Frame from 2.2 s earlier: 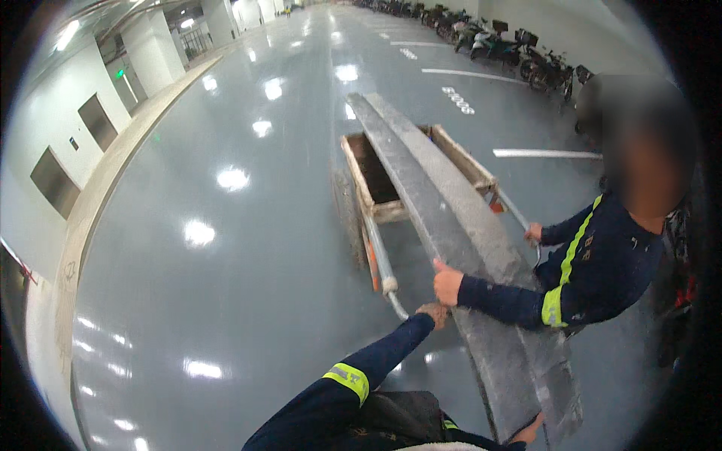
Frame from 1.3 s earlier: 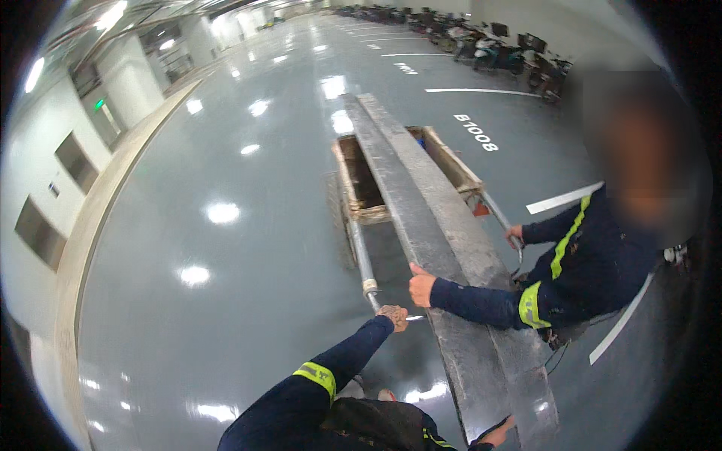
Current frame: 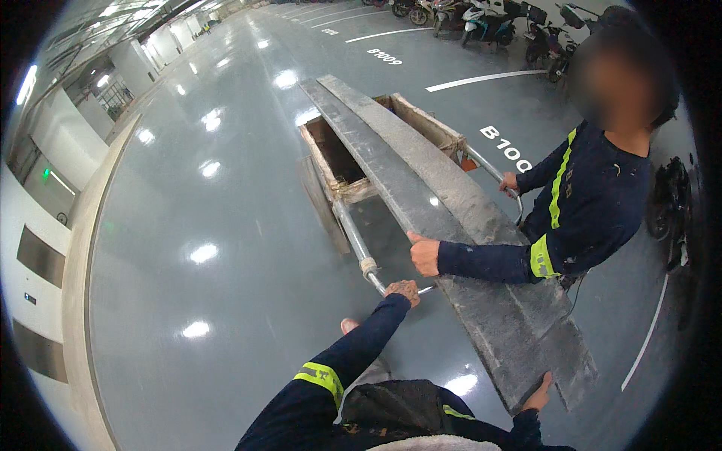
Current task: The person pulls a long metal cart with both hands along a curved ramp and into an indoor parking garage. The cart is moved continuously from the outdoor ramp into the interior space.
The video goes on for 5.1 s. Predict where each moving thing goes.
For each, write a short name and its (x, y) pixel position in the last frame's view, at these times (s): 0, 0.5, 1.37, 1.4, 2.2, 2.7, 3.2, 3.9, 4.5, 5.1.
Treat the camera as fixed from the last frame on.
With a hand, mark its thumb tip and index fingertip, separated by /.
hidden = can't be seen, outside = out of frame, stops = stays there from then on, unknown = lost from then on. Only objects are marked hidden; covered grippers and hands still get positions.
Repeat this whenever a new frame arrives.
wooden handcart with metal handles: (352, 169) (342, 162) (293, 136) (296, 135) (308, 131) (280, 126) (327, 123) (296, 116) (256, 113) (249, 125)
stack of long gray stone slabs: (440, 212) (431, 203) (371, 166) (375, 168) (385, 161) (352, 151) (395, 155) (365, 146) (317, 130) (307, 140)
left hand: (414, 294)/(410, 292) (415, 287)/(407, 281) (350, 244)/(348, 243) (350, 246)/(349, 244) (352, 230)/(351, 228) (328, 218)/(329, 215) (368, 223)/(365, 223) (319, 206)/(318, 204) (281, 192)/(282, 191) (278, 199)/(284, 196)
right hand: (553, 371)/(535, 382) (542, 364)/(537, 371) (504, 326)/(496, 349) (503, 329)/(495, 353) (486, 313)/(486, 339) (455, 286)/(452, 319) (492, 287)/(484, 312) (459, 258)/(455, 288) (401, 231)/(402, 253) (372, 243)/(378, 263)

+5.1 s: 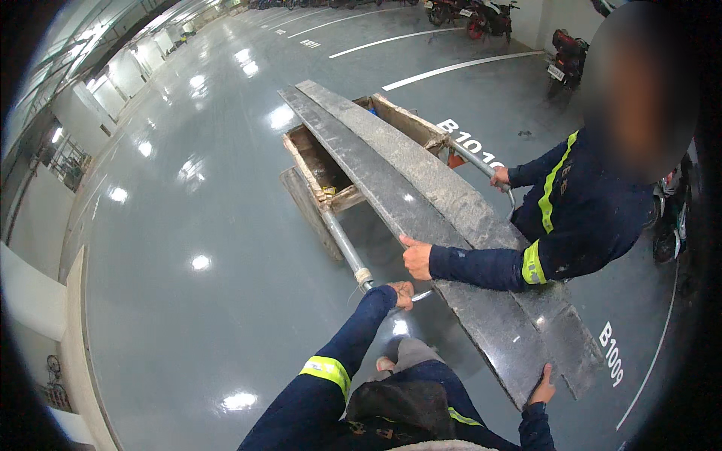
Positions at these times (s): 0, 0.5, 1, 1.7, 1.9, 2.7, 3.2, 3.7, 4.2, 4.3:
wooden handcart with metal handles: (336, 179) (380, 158) (353, 156) (353, 148) (366, 157) (366, 152) (325, 120) (302, 148) (304, 119) (302, 116)
stack of long gray stone slabs: (429, 210) (463, 196) (444, 197) (457, 197) (468, 201) (474, 194) (420, 154) (403, 171) (409, 151) (408, 145)
left hand: (409, 306)/(409, 296) (448, 298)/(441, 293) (429, 296)/(423, 298) (440, 322)/(431, 316) (447, 321)/(439, 317) (439, 316)/(434, 309) (400, 247)/(396, 245) (395, 266)/(391, 264) (380, 264)/(380, 262) (381, 264)/(382, 261)
right hand: (551, 366)/(542, 375) (581, 359)/(567, 367) (563, 374)/(570, 371) (593, 392)/(573, 403) (597, 391)/(578, 403) (608, 388)/(592, 395) (582, 330)/(568, 338) (582, 332)/(567, 349) (582, 366)/(564, 372) (583, 363)/(567, 375)

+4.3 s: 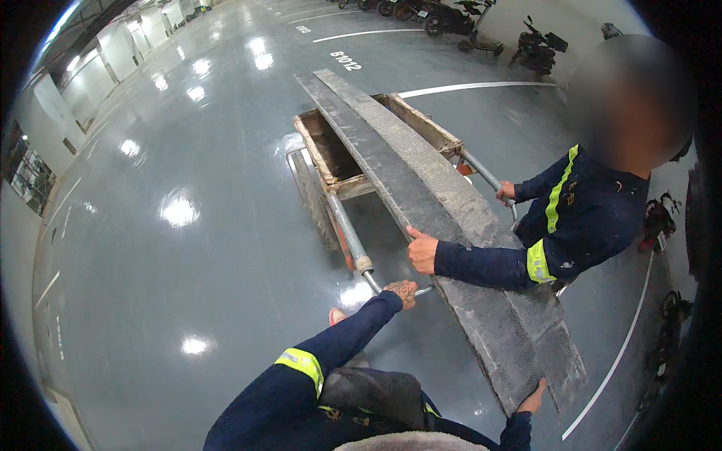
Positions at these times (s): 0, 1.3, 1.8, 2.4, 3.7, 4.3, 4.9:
wooden handcart with metal handles: (347, 165) (334, 178) (375, 182) (406, 169) (416, 187) (399, 189) (395, 178)
stack of long gray stone slabs: (435, 203) (427, 217) (452, 221) (470, 203) (470, 204) (457, 216) (456, 207)
left hand: (409, 301)/(408, 298) (425, 309)/(419, 304) (452, 309)/(444, 304) (478, 285)/(464, 282) (488, 285)/(479, 281) (461, 300)/(453, 295) (451, 287)/(444, 283)
right hand: (544, 378)/(534, 384) (558, 367)/(548, 368) (565, 353)/(552, 357) (570, 336)/(559, 340) (572, 323)/(574, 322) (556, 340)/(549, 350) (555, 334)/(544, 342)

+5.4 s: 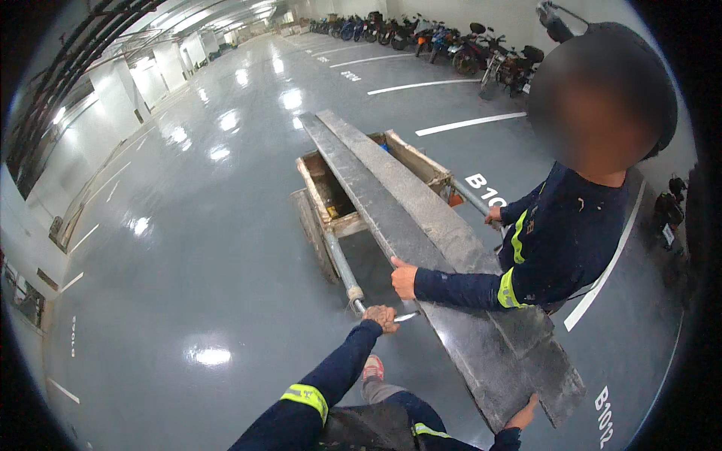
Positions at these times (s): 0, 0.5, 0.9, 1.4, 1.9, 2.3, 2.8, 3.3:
wooden handcart with metal handles: (343, 202) (333, 175) (328, 191) (332, 190) (331, 193) (330, 199) (330, 187) (316, 189)
stack of long gray stone slabs: (424, 235) (417, 210) (414, 226) (411, 225) (411, 230) (409, 241) (408, 229) (398, 231)
left hand: (397, 325)/(393, 319) (389, 298)/(380, 293) (380, 308)/(375, 305) (389, 311)/(386, 305) (388, 312)/(386, 307) (387, 321)/(383, 317) (383, 315)/(379, 310) (368, 316)/(365, 310)
right hand: (536, 394)/(527, 398) (538, 377)/(530, 378) (530, 381)/(521, 388) (524, 386)/(514, 395) (522, 387)/(515, 395) (523, 395)/(514, 405) (514, 395)/(503, 400) (500, 409)/(488, 416)

